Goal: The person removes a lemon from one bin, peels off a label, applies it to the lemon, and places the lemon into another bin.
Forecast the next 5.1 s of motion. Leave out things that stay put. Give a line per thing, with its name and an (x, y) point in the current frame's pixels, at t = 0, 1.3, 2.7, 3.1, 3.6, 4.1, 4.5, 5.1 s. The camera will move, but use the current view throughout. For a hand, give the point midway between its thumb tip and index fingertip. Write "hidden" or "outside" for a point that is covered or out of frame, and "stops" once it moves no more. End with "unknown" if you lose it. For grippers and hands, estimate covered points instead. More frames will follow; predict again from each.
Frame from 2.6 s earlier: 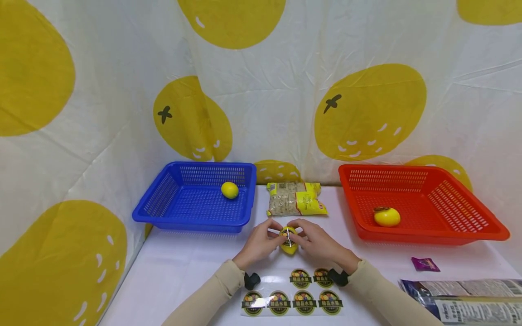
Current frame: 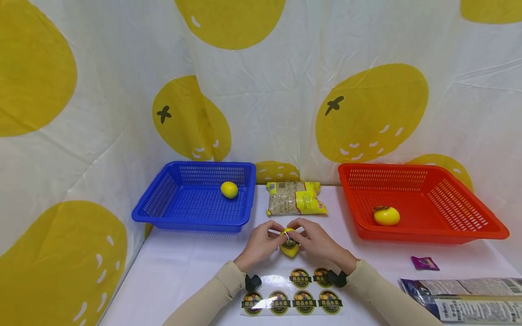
yellow lemon: (290, 244) (289, 243) (299, 233) (313, 221) (325, 207) (345, 197) (358, 193) (391, 193)
round black and gold sticker: (290, 239) (288, 239) (298, 230) (312, 218) (324, 204) (344, 193) (359, 189) (392, 188)
left hand: (292, 235) (298, 243) (308, 235) (321, 223) (334, 209) (354, 200) (368, 195) (402, 195)
right hand: (293, 233) (301, 231) (405, 225) (434, 222) (463, 217) (478, 220) (482, 224) (482, 225)

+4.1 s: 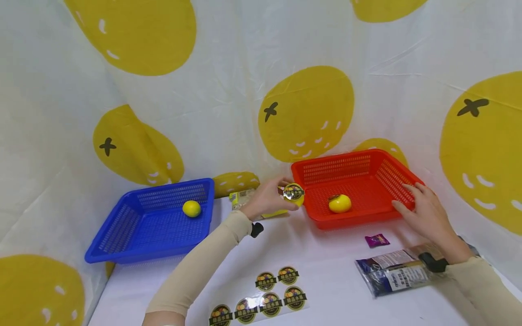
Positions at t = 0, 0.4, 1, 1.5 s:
yellow lemon: (294, 196) (306, 189) (334, 184) (356, 187)
round black and gold sticker: (294, 192) (306, 186) (333, 180) (356, 183)
left hand: (302, 196) (314, 190) (343, 184) (366, 187)

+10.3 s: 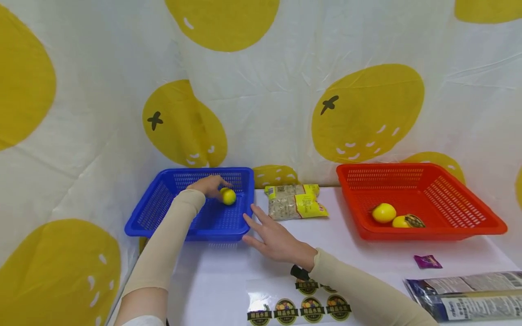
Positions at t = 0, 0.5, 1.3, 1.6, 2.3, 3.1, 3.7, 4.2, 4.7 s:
yellow lemon: (228, 197) (229, 196) (230, 197) (229, 196) (223, 192) (226, 195) (248, 206) (279, 225) (298, 237)
left hand: (232, 194) (232, 196) (235, 198) (234, 197) (229, 193) (233, 196) (256, 207) (288, 228) (307, 239)

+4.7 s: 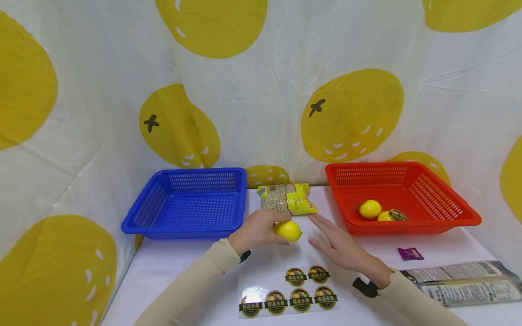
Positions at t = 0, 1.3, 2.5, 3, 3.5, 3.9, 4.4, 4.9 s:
yellow lemon: (288, 231) (293, 240) stops
left hand: (297, 233) (302, 241) (297, 242) (297, 240) (291, 253) (300, 280) stops
right hand: (314, 229) (305, 240) (315, 247) (315, 272) (314, 279) (313, 282) stops

